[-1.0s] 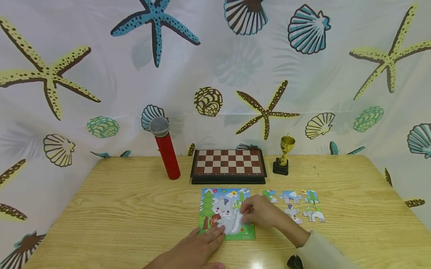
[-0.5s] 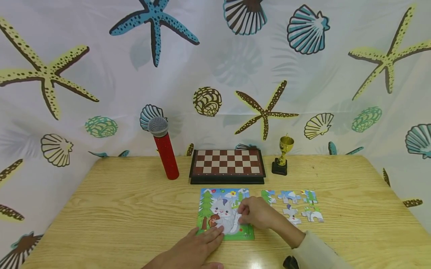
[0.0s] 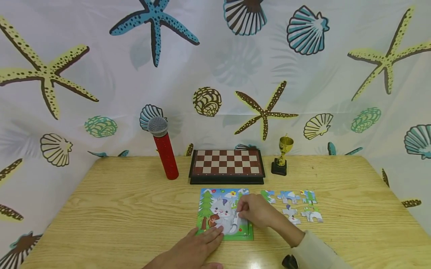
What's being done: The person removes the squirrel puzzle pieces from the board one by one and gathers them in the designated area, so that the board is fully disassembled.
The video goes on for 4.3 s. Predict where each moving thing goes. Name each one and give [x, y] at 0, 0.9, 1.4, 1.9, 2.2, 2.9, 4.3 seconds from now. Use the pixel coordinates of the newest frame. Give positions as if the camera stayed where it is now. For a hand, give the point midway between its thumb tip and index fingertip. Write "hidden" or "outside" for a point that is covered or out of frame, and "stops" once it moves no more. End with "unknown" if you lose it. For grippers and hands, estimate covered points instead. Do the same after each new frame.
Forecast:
green corner puzzle piece with white tail: [243, 228] [274, 226] [300, 233] [321, 236] [323, 237] stops
right hand: [226, 206] [255, 203] [277, 209] [294, 212] [296, 213] [290, 203] [218, 212]

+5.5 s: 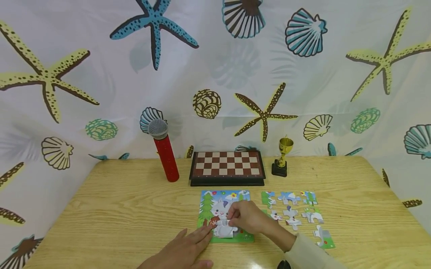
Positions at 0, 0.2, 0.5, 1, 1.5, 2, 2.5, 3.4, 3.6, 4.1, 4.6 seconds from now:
white squirrel body puzzle piece: [225, 230] [228, 228] [243, 226] [274, 230] [294, 239] [300, 241] stops
left hand: [203, 237] [204, 237] [204, 237] [204, 236] [204, 237] [204, 237] [204, 237] [203, 236] [200, 234] [194, 233] [193, 234]
right hand: [217, 213] [220, 210] [233, 209] [260, 212] [277, 219] [282, 222] [279, 218] [226, 210] [214, 210] [202, 212] [201, 210]

